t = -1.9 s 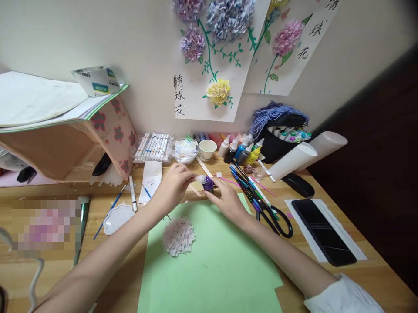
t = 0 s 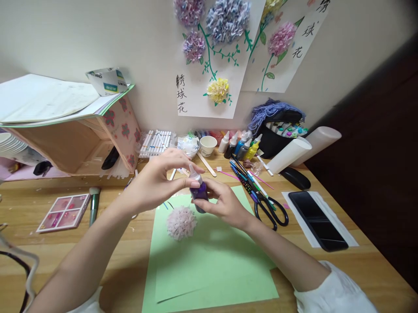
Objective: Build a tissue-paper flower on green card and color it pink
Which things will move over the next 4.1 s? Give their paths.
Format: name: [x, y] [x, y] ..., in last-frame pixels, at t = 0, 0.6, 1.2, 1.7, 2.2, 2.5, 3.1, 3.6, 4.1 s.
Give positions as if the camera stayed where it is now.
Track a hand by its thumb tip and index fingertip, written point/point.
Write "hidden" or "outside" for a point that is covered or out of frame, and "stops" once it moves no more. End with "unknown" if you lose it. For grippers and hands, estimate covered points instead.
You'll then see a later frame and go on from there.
purple paint squeeze bottle: [199, 192] [201, 189] [201, 191] [200, 196] [196, 208] [191, 205] [179, 206] [178, 196] [167, 222]
left hand: [203, 180]/[203, 176] [208, 182]/[188, 183] [205, 187]/[207, 172] [201, 189]/[209, 176] [199, 191]/[210, 189] [192, 195]/[204, 194] [168, 189]/[186, 191] [172, 183]/[186, 182] [154, 210]/[176, 199]
right hand: [194, 202]/[190, 190] [193, 196]/[193, 182] [194, 206]/[191, 192] [193, 213]/[189, 198] [197, 223]/[184, 204] [195, 216]/[182, 206] [189, 198]/[170, 207] [181, 207]/[172, 202] [175, 222]/[160, 234]

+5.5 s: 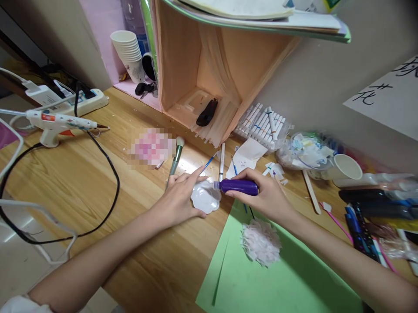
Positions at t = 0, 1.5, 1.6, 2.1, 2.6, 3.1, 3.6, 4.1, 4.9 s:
purple paint squeeze bottle: [238, 186] [222, 171] [223, 171] [224, 172] [226, 170] stops
right hand: [227, 192]/[234, 185] [208, 174]/[225, 173] [208, 174]/[225, 173] [208, 176]/[228, 174] [211, 169]/[232, 172] stops

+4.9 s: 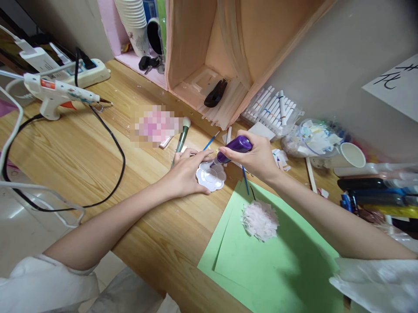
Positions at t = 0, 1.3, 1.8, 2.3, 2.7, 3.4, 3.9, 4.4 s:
purple paint squeeze bottle: [234, 149] [238, 148] [238, 149] [238, 149] [238, 148] [252, 148] [327, 174] [328, 183]
left hand: [212, 195]/[214, 151] [212, 194]/[215, 153] [212, 194]/[215, 153] [212, 194]/[215, 153] [213, 194]/[216, 154] [212, 194]/[215, 150] [214, 189]/[218, 154] [247, 185]/[248, 179]
right hand: [218, 150]/[238, 152] [223, 146]/[244, 151] [223, 146]/[244, 152] [224, 146]/[244, 153] [225, 145]/[245, 151] [256, 132]/[259, 150] [348, 183]/[322, 167] [320, 187]/[327, 180]

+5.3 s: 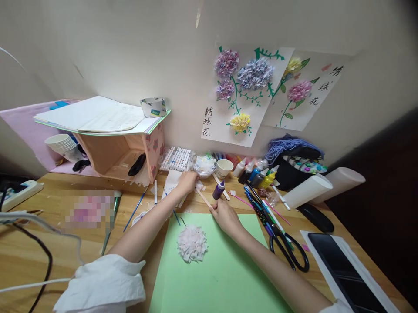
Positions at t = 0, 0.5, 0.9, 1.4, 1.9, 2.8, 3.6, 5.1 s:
paint-stained white tissue scrap: [197, 188] [199, 188] [198, 189] [198, 187] [199, 179] [196, 179] stops
right hand: [212, 208]/[213, 209] [213, 210]/[215, 212] [215, 211]/[216, 213] [215, 209]/[215, 208] [214, 206]/[216, 209] [213, 205]/[218, 211] [214, 209]/[218, 216] [215, 213]/[221, 221]

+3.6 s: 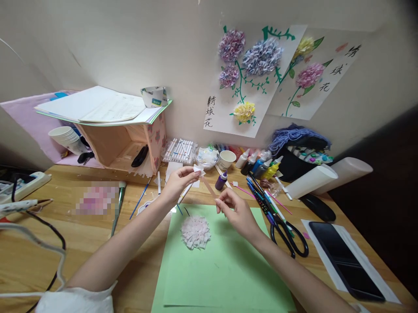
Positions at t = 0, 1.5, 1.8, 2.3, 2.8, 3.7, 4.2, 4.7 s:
wooden craft stick: [210, 190] [209, 187] [208, 189] [210, 189] [214, 186] [218, 188] [227, 180] [241, 173]
paint-stained white tissue scrap: [199, 170] [196, 170] [196, 172] [195, 173] [197, 171] [199, 173] [210, 166] hidden
left hand: [202, 173]/[200, 172] [202, 174]/[198, 171] [202, 173]/[200, 173] [199, 172]/[198, 173] [200, 172]/[199, 172] [203, 176]/[202, 176] [208, 163]/[207, 165] [198, 151]/[202, 151]
right hand: [217, 198]/[221, 205] [218, 202]/[223, 209] [216, 205]/[222, 213] [221, 204]/[217, 206] [222, 195]/[229, 199] [229, 200]/[236, 205] [238, 193]/[242, 197] [252, 186]/[255, 190]

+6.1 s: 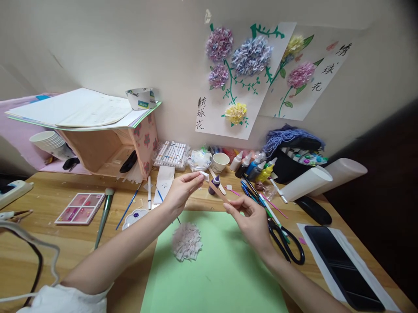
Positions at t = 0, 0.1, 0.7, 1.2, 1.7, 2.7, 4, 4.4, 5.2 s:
wooden craft stick: [219, 192] [218, 191] [211, 195] [218, 189] [215, 196] [218, 190] [232, 213] [235, 219] [255, 209]
small white tissue piece: [204, 176] [204, 175] [194, 171] [201, 171] [201, 176] [200, 172] [210, 216] [212, 219] [191, 162]
left hand: [206, 177]/[205, 174] [207, 175]/[205, 175] [196, 171]/[198, 172] [202, 172]/[205, 172] [205, 175]/[204, 175] [203, 177]/[202, 174] [211, 220]/[208, 226] [213, 222]/[204, 225] [191, 164]/[189, 167]
right hand: [225, 203]/[229, 208] [226, 203]/[229, 209] [223, 213]/[230, 220] [228, 211]/[233, 214] [225, 213]/[230, 219] [229, 209]/[235, 212] [255, 212]/[258, 215] [260, 218]/[266, 223] [281, 220]/[286, 224]

